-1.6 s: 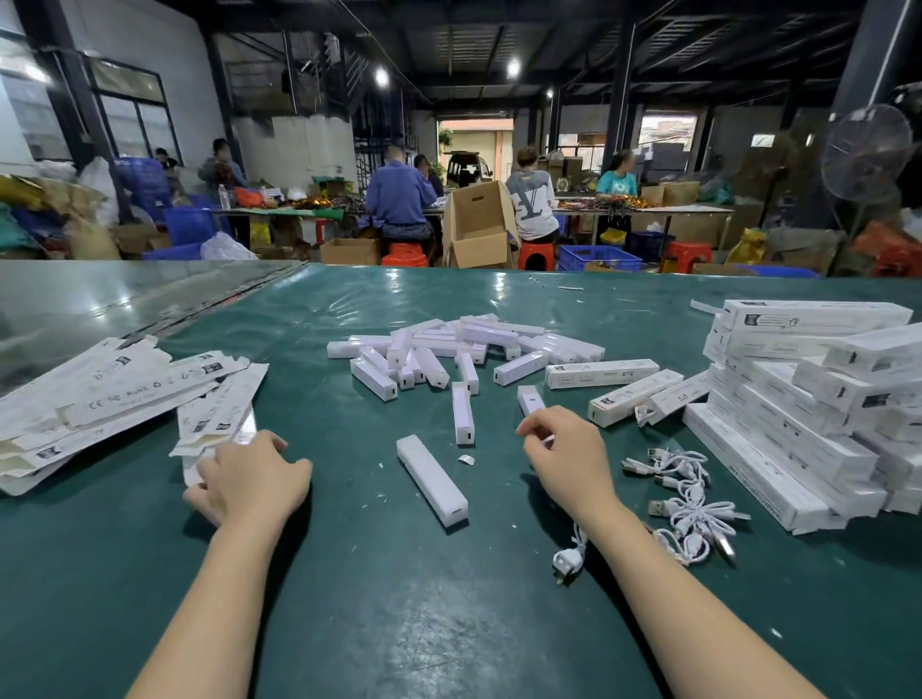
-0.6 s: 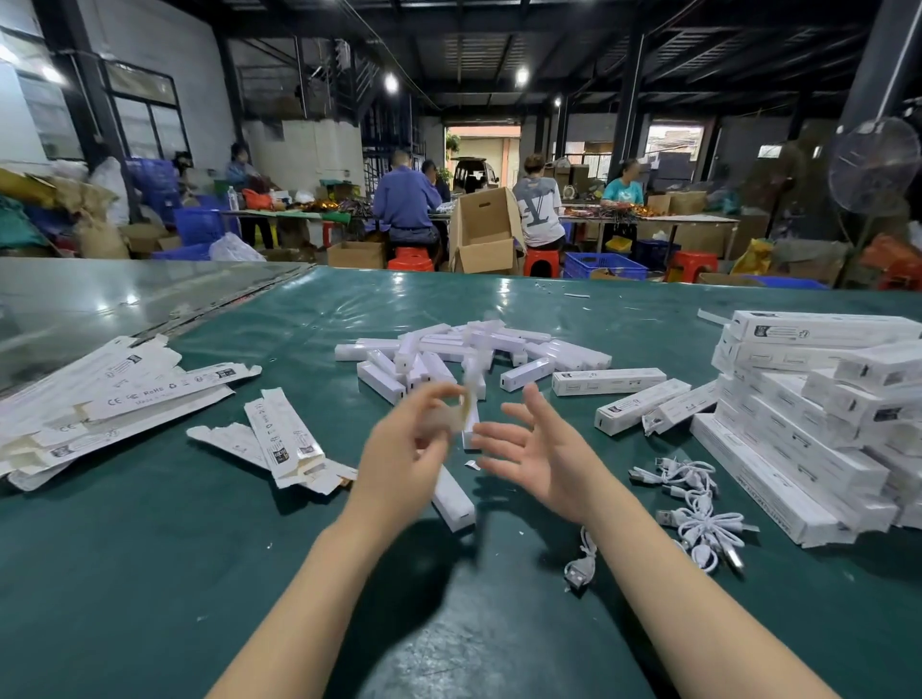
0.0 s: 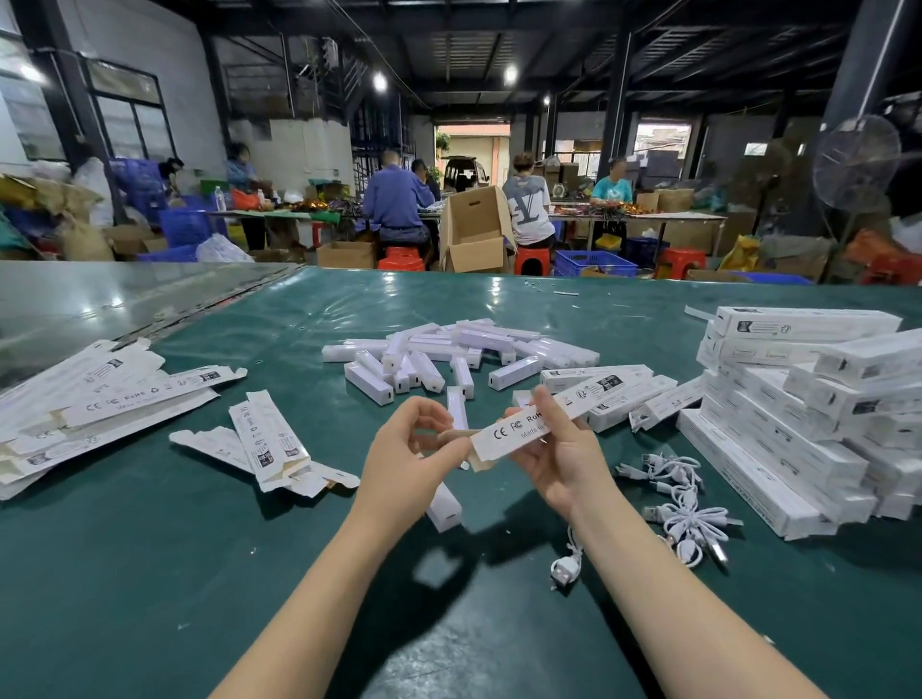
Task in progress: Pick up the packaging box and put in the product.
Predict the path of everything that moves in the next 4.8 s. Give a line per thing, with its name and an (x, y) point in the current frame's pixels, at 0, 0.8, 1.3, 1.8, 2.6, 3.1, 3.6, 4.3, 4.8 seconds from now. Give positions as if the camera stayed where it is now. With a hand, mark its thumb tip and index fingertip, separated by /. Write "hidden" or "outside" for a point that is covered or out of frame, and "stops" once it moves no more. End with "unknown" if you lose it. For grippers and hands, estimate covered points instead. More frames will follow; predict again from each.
white printed packaging box: (545, 414) (537, 415) (529, 414) (540, 414) (533, 428) (545, 428) (506, 403) (417, 418) (405, 428)
white bar lamp: hidden hidden hidden hidden (524, 403) (524, 403) (524, 403) (524, 403) (528, 426)
white bar lamp: (441, 503) (441, 503) (441, 503) (441, 503) (441, 503) (441, 503) (441, 503) (466, 465) (472, 461)
left hand: (480, 445)/(455, 428) (465, 444)/(467, 437) (462, 436)/(441, 429) (465, 435)/(450, 430) (473, 451)/(470, 450) (484, 431)/(481, 437) (452, 415)/(422, 406) (402, 408)/(396, 410) (394, 408)/(393, 414)
right hand: (523, 390)/(527, 399) (504, 396)/(511, 400) (503, 393)/(496, 398) (523, 379)/(510, 395) (514, 384)/(501, 410) (524, 384)/(511, 407) (484, 361)/(456, 392) (448, 443)/(458, 446) (533, 438)/(542, 441)

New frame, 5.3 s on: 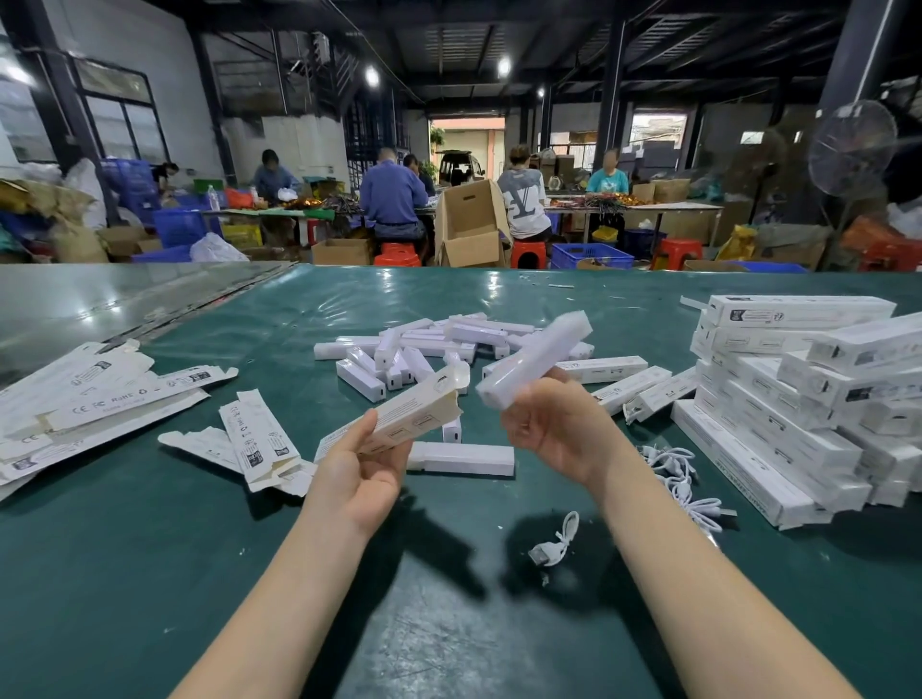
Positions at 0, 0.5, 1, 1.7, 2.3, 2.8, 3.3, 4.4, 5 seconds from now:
white printed packaging box: (392, 418) (393, 420) (400, 417) (376, 392) (388, 400) (412, 397) (407, 397) (406, 395) (394, 399)
white bar lamp: (534, 359) (508, 348) (523, 343) hidden hidden hidden hidden hidden hidden
coiled white USB cable: (556, 542) (556, 542) (556, 542) (556, 542) (500, 475) (485, 475) (490, 368) hidden hidden
left hand: (382, 407)/(388, 406) (382, 402)/(399, 403) (392, 404)/(400, 414) (364, 390)/(380, 393) (371, 394)/(387, 400) (398, 390)/(426, 377) (401, 394)/(414, 393) (394, 397)/(410, 399) (376, 393)/(393, 400)
right hand: (502, 402)/(500, 379) (455, 401)/(444, 390) (484, 353)/(555, 315) (517, 464)/(483, 402) (528, 463)/(507, 452) (470, 469)/(486, 471) (450, 385)/(460, 375) (467, 359)/(445, 326) (471, 369)/(458, 366)

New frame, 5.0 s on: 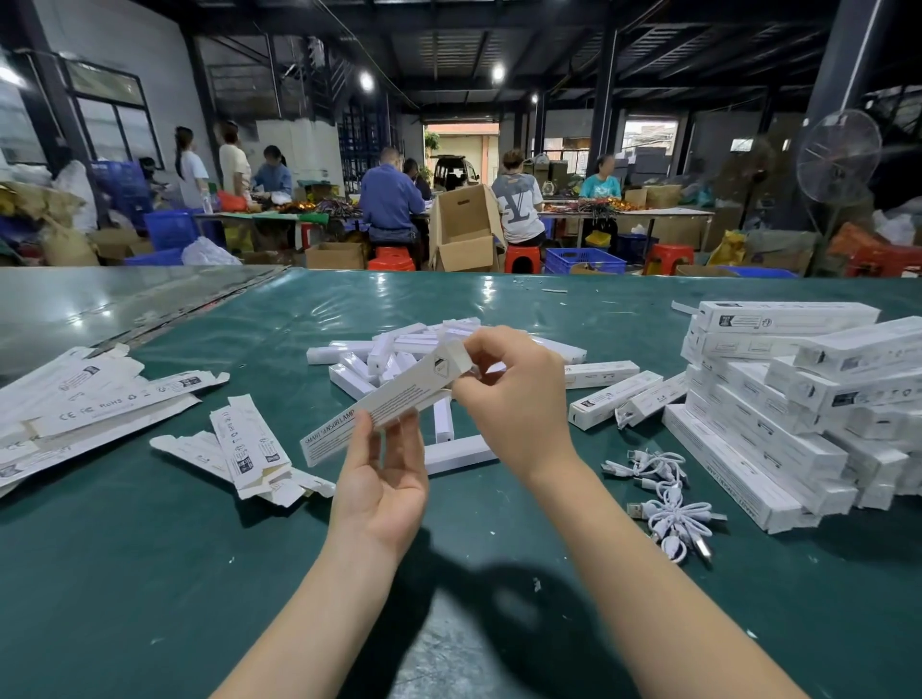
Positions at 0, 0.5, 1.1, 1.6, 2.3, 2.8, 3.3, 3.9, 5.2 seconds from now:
white printed packaging box: (386, 405) (377, 400) (375, 401) (404, 404) (344, 433) (318, 422) (346, 420) (336, 427) (333, 437)
left hand: (369, 399)/(385, 406) (360, 392)/(373, 390) (364, 398)/(382, 400) (394, 405)/(414, 408) (361, 388)/(411, 396) (389, 409)/(396, 416) (407, 427)/(403, 434) (404, 425)/(407, 441) (398, 399)/(414, 408)
right hand: (463, 376)/(450, 372) (459, 377)/(436, 370) (453, 377)/(419, 361) (461, 365)/(451, 325) (404, 443)/(375, 428) (386, 454)/(389, 435) (412, 444)/(439, 413) (423, 455)/(424, 459) (435, 408)/(437, 408)

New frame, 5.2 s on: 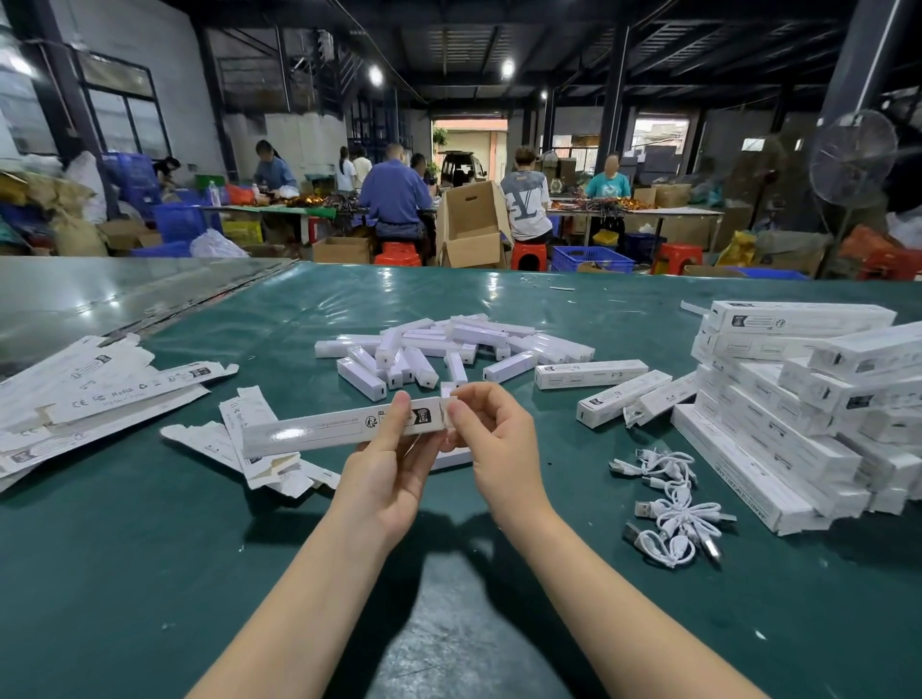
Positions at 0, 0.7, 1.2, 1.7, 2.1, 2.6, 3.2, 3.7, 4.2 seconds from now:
white printed packaging box: (346, 428) (350, 430) (329, 440) (394, 380) (782, 291) (820, 339) stops
white printed packaging box: (259, 435) (259, 435) (259, 435) (259, 435) (259, 435) (264, 423) (332, 424) (448, 369) (524, 400)
flat white packaging box: (232, 451) (232, 451) (232, 451) (232, 451) (232, 451) (232, 451) (339, 471) (309, 467) (309, 467)
left hand: (409, 392)/(425, 402) (414, 395)/(430, 403) (376, 379)/(413, 378) (397, 379)/(411, 410) (413, 405)/(432, 438) (314, 450)/(291, 428) (306, 455)/(301, 415) (464, 464)/(500, 465) (473, 457)/(486, 426)
right hand: (446, 403)/(448, 402) (449, 402)/(455, 416) (389, 445)/(400, 379) (448, 405)/(464, 411) (751, 321)/(732, 318) (631, 363)/(649, 351) (578, 377)/(587, 365) (467, 388)/(451, 423) (506, 399)/(499, 396)

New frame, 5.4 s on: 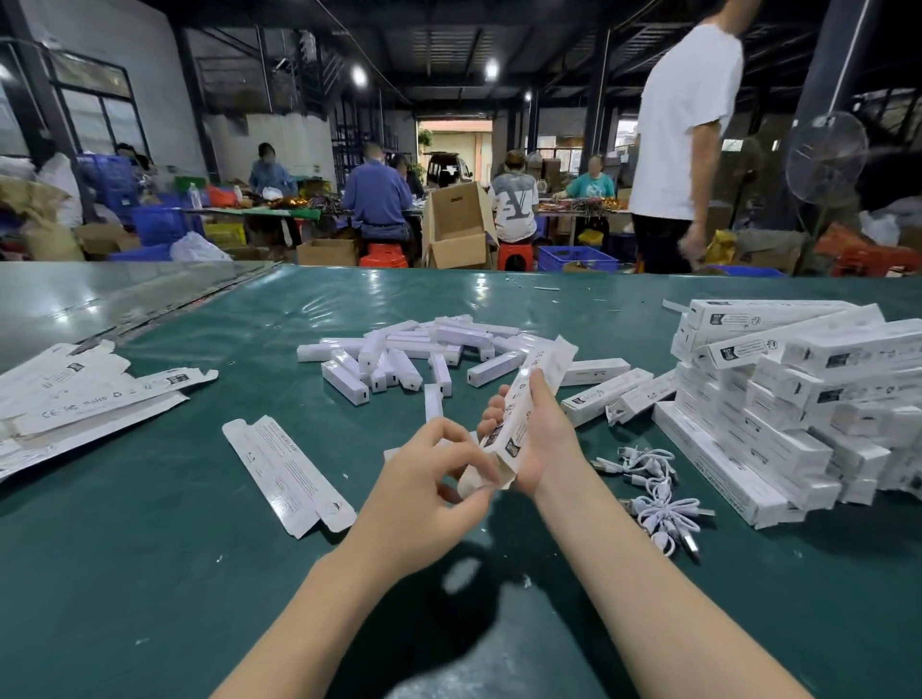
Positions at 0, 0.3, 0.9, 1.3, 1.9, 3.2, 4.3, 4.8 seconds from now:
white printed packaging box: (521, 411) (529, 401) (538, 395) (526, 404) (567, 394) (412, 424) (286, 428) (325, 442)
white bar lamp: (434, 402) (434, 402) (434, 402) (434, 402) (434, 402) (532, 414) (458, 417) (471, 434)
left hand: (488, 486)/(504, 486) (481, 466)/(484, 471) (466, 441)/(452, 435) (464, 446)/(457, 453) (582, 498)/(497, 402) (335, 401)/(338, 413) (333, 388)/(336, 409) (348, 394)/(370, 415)
right hand: (526, 364)/(500, 389) (543, 372)/(504, 388) (543, 369)/(510, 380) (533, 376)/(496, 389) (578, 370)/(541, 383) (517, 409)/(548, 407) (470, 438)/(473, 410) (481, 414)/(498, 403)

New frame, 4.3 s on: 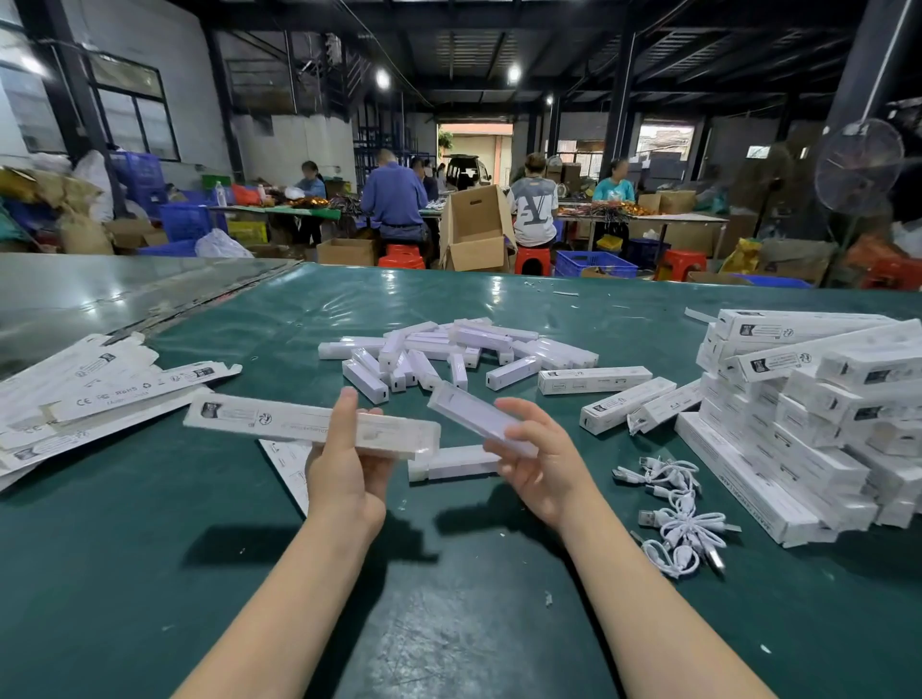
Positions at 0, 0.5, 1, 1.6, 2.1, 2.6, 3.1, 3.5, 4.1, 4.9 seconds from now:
white printed packaging box: (311, 424) (347, 439) (343, 430) (321, 435) (364, 425) (387, 417) (387, 422) (386, 424) (389, 425) (376, 427)
white bar lamp: (483, 419) (493, 437) (493, 424) hidden hidden hidden hidden hidden hidden hidden
coiled white USB cable: (644, 473) (644, 473) (644, 473) (644, 473) (588, 467) (536, 461) (531, 456) (514, 445) (458, 391) hidden
left hand: (356, 386)/(359, 407) (370, 392)/(391, 414) (382, 391)/(408, 408) (358, 393)/(388, 413) (385, 402)/(402, 415) (405, 402)/(414, 412) (400, 401)/(413, 414) (385, 391)/(411, 408) (398, 393)/(422, 406) (410, 406)/(421, 410)
right hand: (490, 441)/(494, 412) (501, 417)/(518, 407) (503, 407)/(518, 402) (381, 438)/(351, 446) (623, 466)/(611, 449) (541, 460)/(510, 434) (521, 449)/(526, 452) (504, 443)/(520, 450) (452, 402)/(464, 390) (461, 420)/(437, 367)

